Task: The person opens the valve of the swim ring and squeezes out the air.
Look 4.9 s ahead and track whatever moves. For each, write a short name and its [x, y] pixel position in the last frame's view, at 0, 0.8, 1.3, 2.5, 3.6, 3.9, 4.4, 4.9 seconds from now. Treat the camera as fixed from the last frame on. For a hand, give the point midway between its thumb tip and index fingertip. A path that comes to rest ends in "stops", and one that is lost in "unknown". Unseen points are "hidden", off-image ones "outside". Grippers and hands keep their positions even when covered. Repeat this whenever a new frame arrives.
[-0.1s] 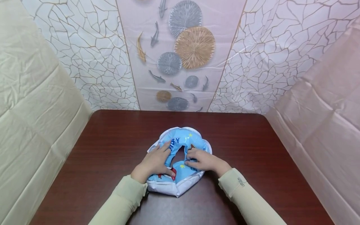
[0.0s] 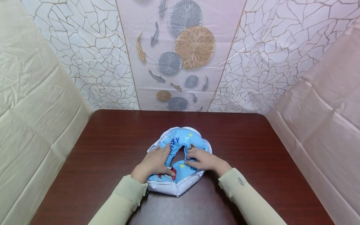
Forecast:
left hand: [178, 159] [179, 160] [184, 151] [185, 157] unknown
right hand: [189, 163] [188, 156] [187, 154] [188, 158] [187, 160] stops

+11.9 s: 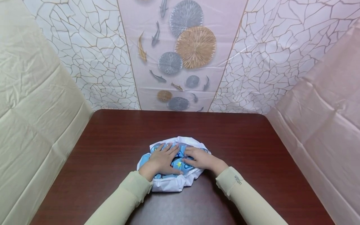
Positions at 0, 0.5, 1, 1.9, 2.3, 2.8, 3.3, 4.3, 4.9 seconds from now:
right hand: [188, 161] [188, 161] [189, 160] [199, 144] [201, 144] [207, 146] [210, 148] [212, 145] [215, 144]

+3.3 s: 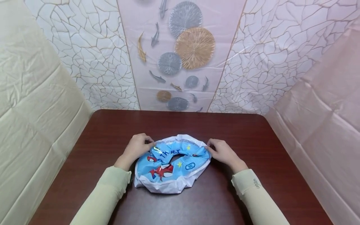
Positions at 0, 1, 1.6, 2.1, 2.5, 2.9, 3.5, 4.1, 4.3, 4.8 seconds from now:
left hand: [159, 144] [154, 143] [150, 142] [151, 142] [156, 137] [155, 137] [152, 140] stops

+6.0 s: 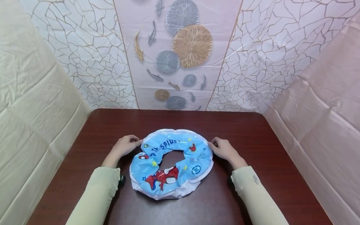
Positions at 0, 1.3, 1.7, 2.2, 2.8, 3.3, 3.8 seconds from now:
left hand: [145, 141] [142, 153] [139, 151] [142, 151] [141, 151] [136, 149] [131, 147]
right hand: [213, 144] [215, 150] stops

